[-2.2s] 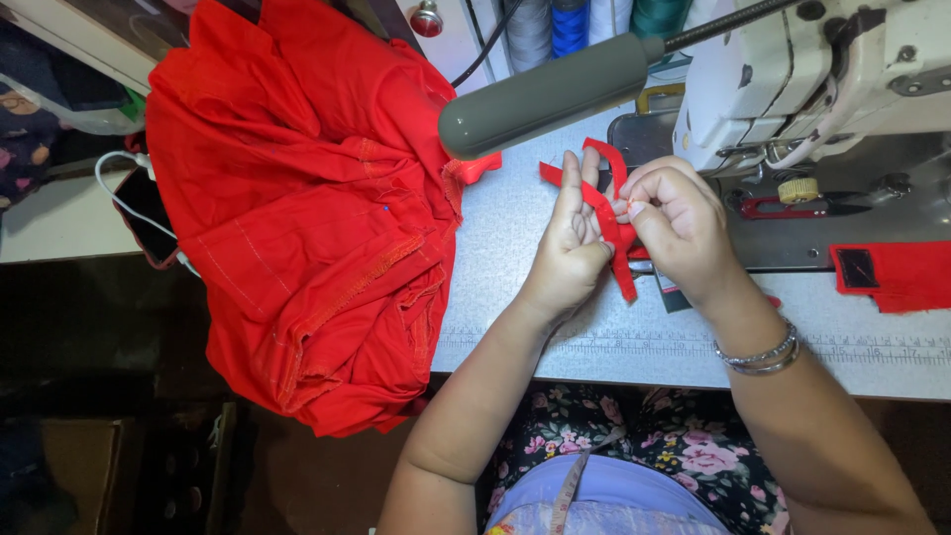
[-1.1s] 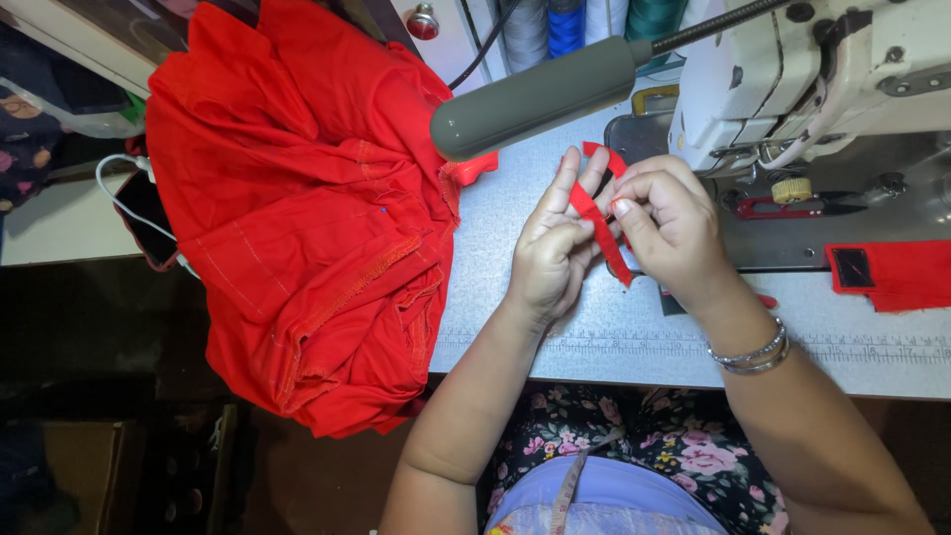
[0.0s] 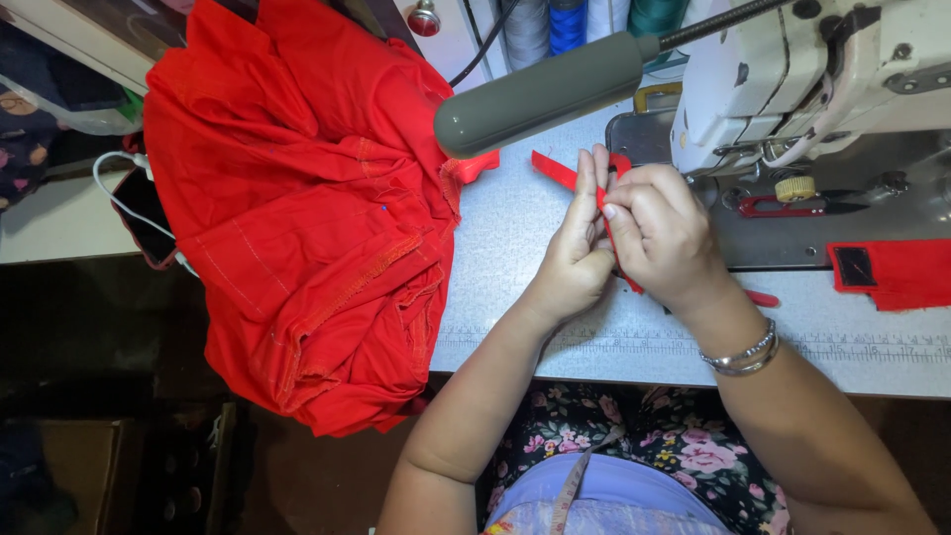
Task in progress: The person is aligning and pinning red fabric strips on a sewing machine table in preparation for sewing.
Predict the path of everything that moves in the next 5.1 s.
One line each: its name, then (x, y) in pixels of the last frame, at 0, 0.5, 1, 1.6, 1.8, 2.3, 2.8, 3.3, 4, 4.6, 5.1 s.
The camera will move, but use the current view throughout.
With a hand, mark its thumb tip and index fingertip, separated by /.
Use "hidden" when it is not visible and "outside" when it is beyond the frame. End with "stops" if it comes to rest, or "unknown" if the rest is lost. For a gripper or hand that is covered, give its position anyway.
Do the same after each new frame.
narrow red fabric strip: (602, 205) (602, 206) (601, 203) (600, 210) (605, 207) (601, 212) (603, 220) (601, 218) (608, 224) (589, 223) (580, 229)
narrow red fabric strip: (623, 168) (620, 170) (620, 172) (608, 204) (610, 201) (619, 199) (609, 189) (604, 178) (639, 213) (637, 231) (637, 231)
left hand: (610, 247)/(585, 151) (608, 253)/(576, 153) (603, 252)/(590, 152) (600, 249)/(585, 150) (604, 255)/(591, 150) (599, 254)/(571, 148) (576, 235)/(581, 148) (569, 225)/(575, 147) (565, 212)/(581, 152) (543, 197)/(544, 153) (556, 197)/(545, 161)
right hand: (612, 197)/(605, 199) (624, 193)/(621, 198) (612, 197)/(606, 197) (614, 201)/(608, 206) (613, 201)/(610, 206) (631, 196)/(626, 204) (615, 193)/(606, 189) (614, 197)/(609, 200) (663, 232)/(655, 237) outside outside

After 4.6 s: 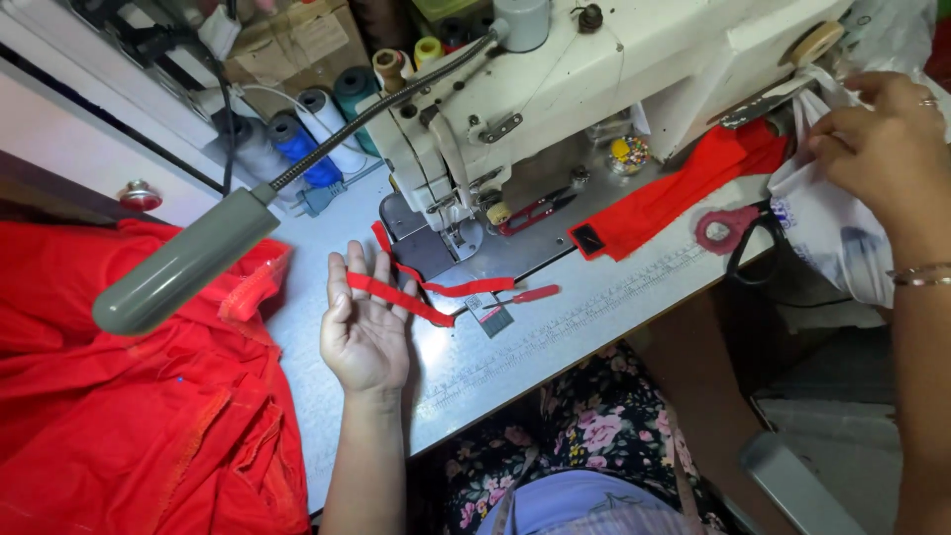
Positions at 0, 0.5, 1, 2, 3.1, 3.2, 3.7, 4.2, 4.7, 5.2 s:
narrow red fabric strip: (398, 299) (399, 305) (383, 309) (342, 255) (361, 259) (356, 277) (363, 279) (371, 286) (356, 289) (318, 302)
narrow red fabric strip: (429, 285) (429, 285) (429, 285) (417, 272) (425, 270) (427, 271) (418, 279) (416, 288) (397, 278) (400, 268)
left hand: (342, 298)/(334, 259) (361, 290)/(341, 264) (363, 291)/(303, 290) (394, 279)/(349, 265) (365, 258)/(376, 261) (339, 259)/(360, 268) (380, 261)/(383, 260) (385, 270)/(392, 280) (359, 261)/(372, 269) (342, 274)/(337, 274)
right hand: (822, 137)/(821, 134) (777, 171)/(778, 142) unknown

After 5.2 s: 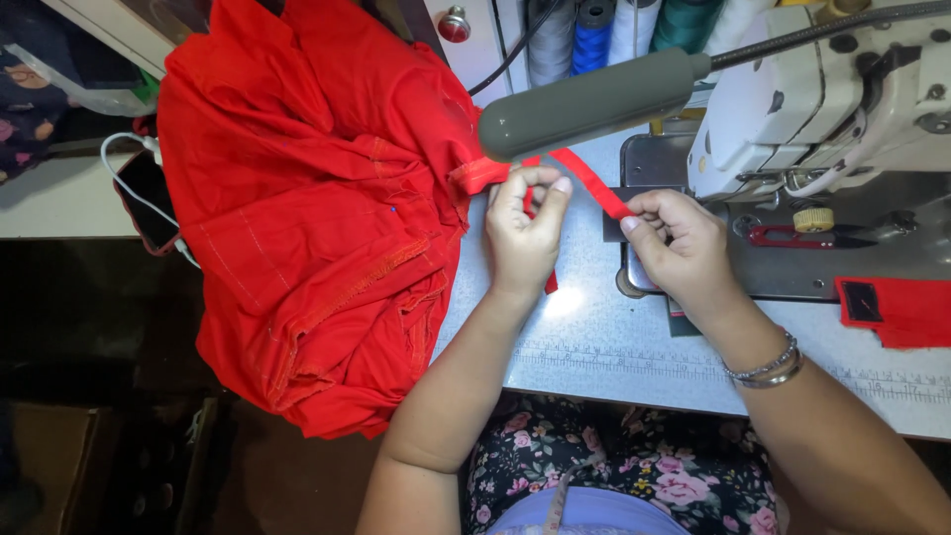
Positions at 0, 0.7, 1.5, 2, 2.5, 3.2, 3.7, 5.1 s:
narrow red fabric strip: (530, 201) (561, 197) (587, 218) (596, 214) (614, 221) (609, 234) (612, 239) (612, 247)
narrow red fabric strip: (617, 210) (631, 209) (640, 215) (637, 214) (625, 221) (622, 220) (622, 222) (620, 247)
left hand: (569, 185)/(564, 183) (566, 192)/(583, 174) (593, 206)/(590, 161) (604, 230)/(584, 143) (602, 241)/(607, 151) (604, 210)/(595, 182) (599, 215)/(601, 205) (582, 201)/(587, 199)
right hand: (629, 213)/(626, 212) (645, 207)/(633, 187) (643, 211)/(640, 198) (635, 225)/(635, 189) (629, 217)/(614, 200) (622, 222)/(635, 182) (623, 226)/(629, 192) (626, 230)/(638, 170)

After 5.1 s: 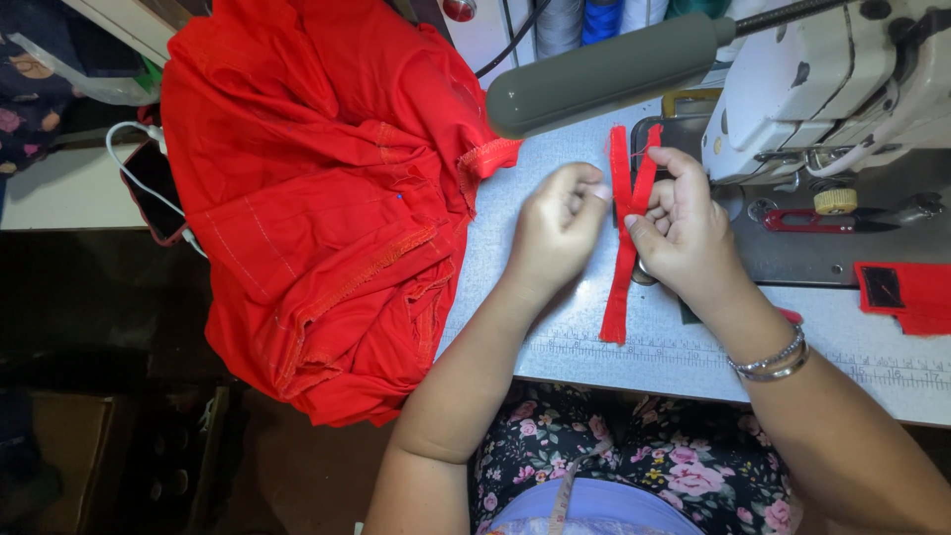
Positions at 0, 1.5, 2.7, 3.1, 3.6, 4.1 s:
narrow red fabric strip: (623, 235) (626, 259) (635, 263) (639, 263) (648, 275) (644, 264)
narrow red fabric strip: (630, 235) (632, 258) (642, 263) (645, 263) (654, 277) (650, 264)
left hand: (591, 188)/(597, 186) (576, 184)/(579, 185) (560, 178)/(569, 182) (590, 184)/(597, 188) (592, 192)/(598, 199) (553, 173)/(563, 179)
right hand: (637, 217)/(650, 155) (633, 229)/(622, 190) (633, 236)/(609, 190) (637, 235)/(611, 182) (650, 231)/(609, 184) (640, 244)/(605, 201)

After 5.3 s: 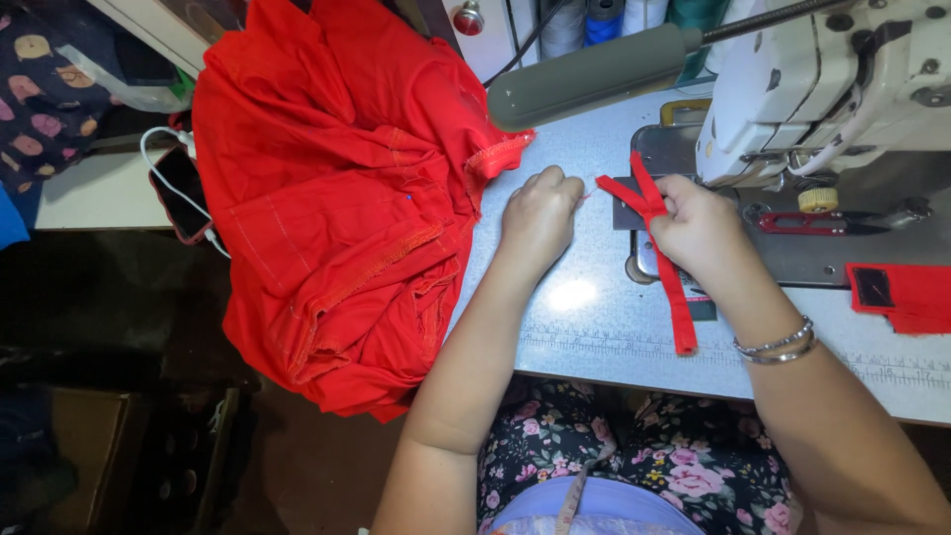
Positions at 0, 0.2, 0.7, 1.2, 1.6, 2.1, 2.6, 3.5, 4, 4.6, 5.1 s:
narrow red fabric strip: (663, 259) (655, 266) (650, 267) (653, 267) (654, 265) (648, 252) (620, 217) (663, 258) (660, 258) (659, 252) (651, 260)
narrow red fabric strip: (667, 259) (661, 266) (656, 265) (656, 265) (656, 265) (653, 249) (629, 203) (668, 255) (662, 251) stops
red thread snips: (820, 224) (820, 224) (820, 224) (788, 231) (684, 289) (634, 304) (625, 221) (623, 187) (700, 240) (759, 225) (786, 231)
left hand: (578, 199)/(574, 199) (561, 179)/(553, 183) (562, 170)/(568, 176) (555, 177)/(573, 161) (585, 188)/(584, 189) (577, 178)/(577, 186) (576, 177)/(577, 186) (574, 199)/(579, 199) (572, 228)/(592, 179) (593, 208)/(603, 162) (648, 269)/(625, 196)
right hand: (656, 223)/(645, 198) (643, 229)/(641, 199) (817, 269)/(809, 249) (799, 249)/(792, 218) (704, 297)/(715, 272) (667, 305)/(652, 300) (633, 247)/(632, 235) (612, 202)/(612, 187) (681, 255)/(673, 220) (754, 234)/(774, 200) (660, 279)/(656, 268)

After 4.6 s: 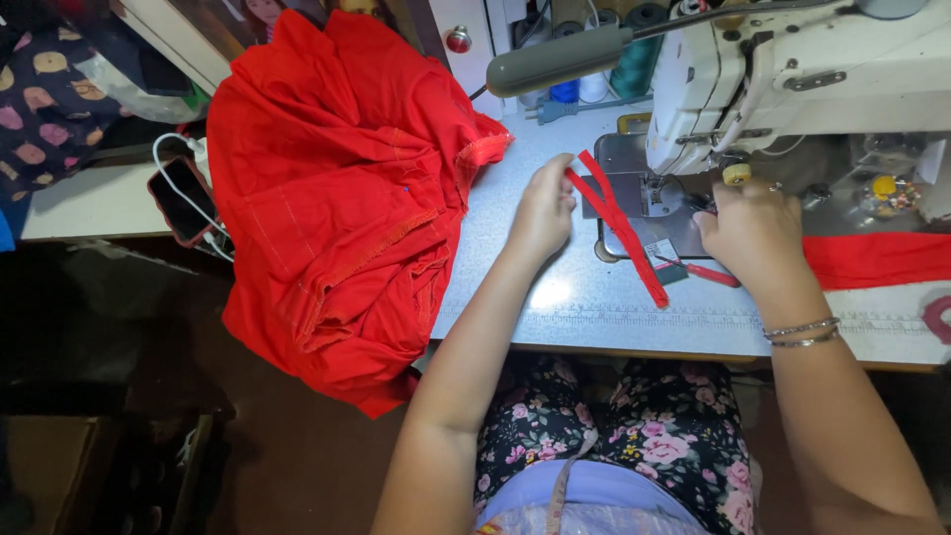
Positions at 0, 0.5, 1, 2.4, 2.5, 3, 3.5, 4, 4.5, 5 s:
narrow red fabric strip: (624, 235) (617, 236) (618, 234) (613, 246) (612, 238) (606, 244) (606, 251) (610, 259) stops
narrow red fabric strip: (629, 230) (623, 225) (623, 228) (615, 240) (613, 228) (610, 239) (611, 244) (615, 255) stops
red thread snips: (704, 208) (726, 210) stops
left hand: (567, 199)/(573, 159) (616, 244)/(593, 184) (613, 220)/(596, 160) (602, 240)/(583, 144) (603, 242)/(583, 146) (609, 237)/(597, 156) (610, 251)/(598, 158) (610, 262)/(601, 160) (607, 270)/(602, 159) (611, 250)/(600, 158)
right hand: (701, 216)/(715, 188) (625, 249)/(622, 239) (631, 207)/(625, 205) (610, 216)/(602, 216) (623, 214)/(618, 215) (624, 207)/(620, 212) (628, 206)/(623, 207) (618, 224)/(608, 228) (627, 209)/(624, 214) (622, 224)/(618, 232)

